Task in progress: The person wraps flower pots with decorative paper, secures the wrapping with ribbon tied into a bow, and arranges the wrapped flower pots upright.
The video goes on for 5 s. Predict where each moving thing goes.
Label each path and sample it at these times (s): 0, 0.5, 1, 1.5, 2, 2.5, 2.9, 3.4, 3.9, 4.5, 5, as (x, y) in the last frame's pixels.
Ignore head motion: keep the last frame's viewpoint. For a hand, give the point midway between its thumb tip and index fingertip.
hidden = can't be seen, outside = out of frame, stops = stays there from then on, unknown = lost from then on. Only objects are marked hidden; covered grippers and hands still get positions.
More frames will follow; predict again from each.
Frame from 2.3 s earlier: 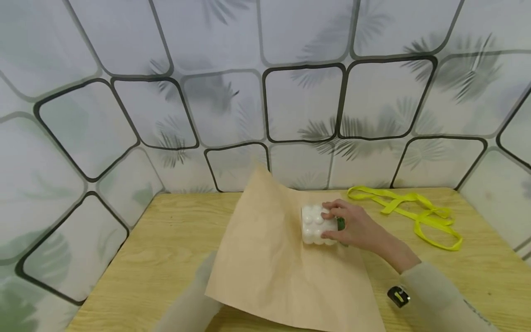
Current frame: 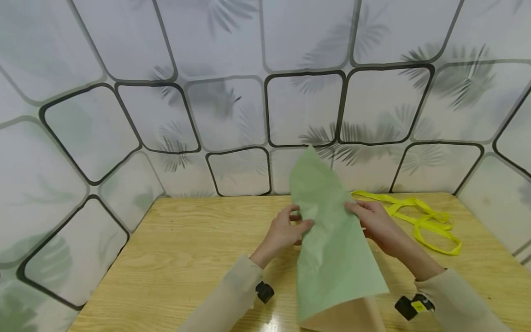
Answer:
green and tan wrapping paper: (334, 244) (338, 247) (337, 250) (337, 250) (332, 253) (332, 254) (333, 254) (332, 255) (331, 252) (327, 243) (322, 235)
left hand: (309, 213) (312, 219) (311, 229) (312, 228) (313, 222) (309, 214) (313, 218) (312, 219) (311, 218) (309, 221) (308, 227)
right hand: (340, 203) (346, 217) (357, 211) (335, 207) (321, 226) (322, 227) (322, 227) (322, 227) (322, 228) (325, 224) (325, 221)

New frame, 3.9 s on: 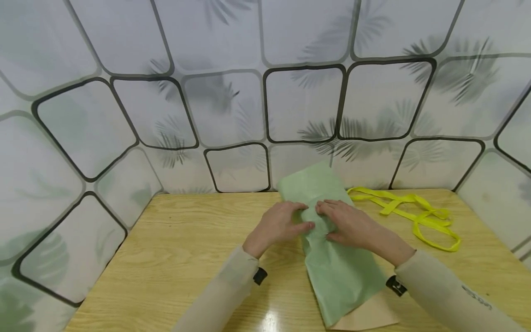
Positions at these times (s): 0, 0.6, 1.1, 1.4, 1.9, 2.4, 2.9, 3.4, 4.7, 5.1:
green and tan wrapping paper: (330, 249) (326, 240) (321, 232) (321, 232) (313, 226) (314, 225) (326, 221) (330, 219) (332, 221) (336, 221)
left hand: (310, 215) (308, 218) (307, 224) (306, 226) (303, 228) (261, 219) (255, 223) (262, 229) (267, 211) (276, 205)
right hand: (321, 225) (324, 221) (324, 218) (320, 218) (309, 224) (306, 224) (298, 228) (300, 224) (293, 230) (293, 231)

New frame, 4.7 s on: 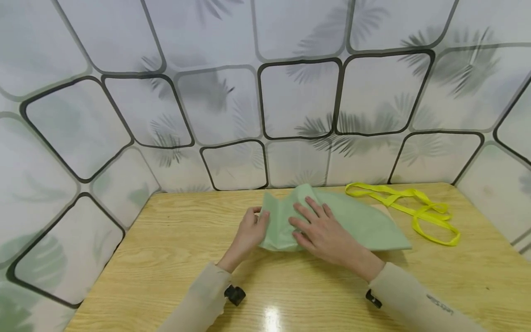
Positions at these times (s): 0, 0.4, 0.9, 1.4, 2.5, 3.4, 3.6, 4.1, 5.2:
green and tan wrapping paper: (330, 218) (334, 218) (334, 216) (331, 215) (322, 226) stops
left hand: (265, 209) (273, 203) (280, 200) (279, 200) (302, 201) (306, 203) (303, 201) (305, 207) (310, 212)
right hand: (291, 227) (291, 229) (295, 217) (303, 224) (309, 226) (316, 219) stops

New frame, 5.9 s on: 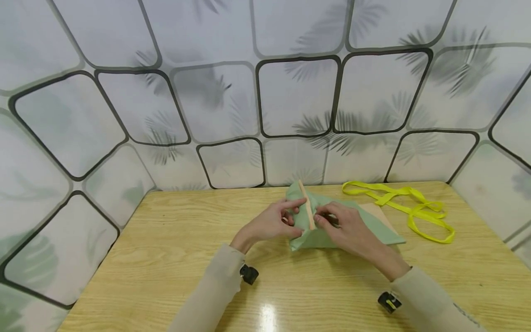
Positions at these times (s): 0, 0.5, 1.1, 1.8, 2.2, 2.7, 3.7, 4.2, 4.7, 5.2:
green and tan wrapping paper: (315, 224) (315, 222) (316, 223) (316, 222) (316, 221) (316, 222) (336, 218) (337, 221) (342, 219) (348, 219)
left hand: (305, 214) (308, 215) (307, 217) (307, 217) (307, 220) (311, 223) (312, 223) (313, 224) (324, 225) (331, 222)
right hand: (315, 218) (313, 221) (314, 225) (312, 226) (313, 226) (316, 225) (358, 200) (375, 209) (379, 209) (375, 201)

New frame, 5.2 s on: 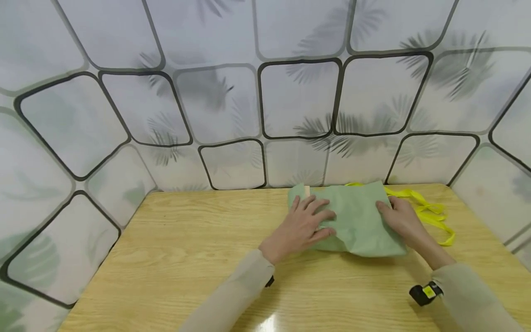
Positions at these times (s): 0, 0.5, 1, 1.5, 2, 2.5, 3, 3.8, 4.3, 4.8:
green and tan wrapping paper: (348, 220) (347, 220) (347, 221) (341, 218) (330, 218) (328, 218) (324, 219) (316, 218) (312, 217) (303, 217)
left hand: (332, 223) (333, 225) (334, 226) (328, 205) (311, 199) (309, 202) (305, 207) (308, 218) (308, 217) (296, 209)
right hand: (376, 203) (366, 191) (373, 206) (353, 201) (337, 200) (333, 199) (331, 199) (320, 197) (314, 201) (300, 214)

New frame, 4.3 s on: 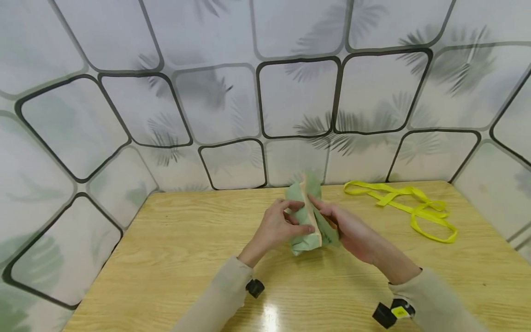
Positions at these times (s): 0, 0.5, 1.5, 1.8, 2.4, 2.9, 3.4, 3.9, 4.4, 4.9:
green and tan wrapping paper: (313, 216) (304, 216) (306, 219) (307, 220) (311, 219) (311, 219) (310, 219) (310, 218) (306, 228) (308, 229)
left hand: (308, 216) (296, 208) (297, 205) (291, 203) (306, 223) (309, 224) (306, 222) (307, 225) (310, 239) (313, 241)
right hand: (314, 200) (300, 213) (310, 216) (311, 215) (316, 220) (322, 229) (318, 228) (317, 229) (316, 241) (321, 242)

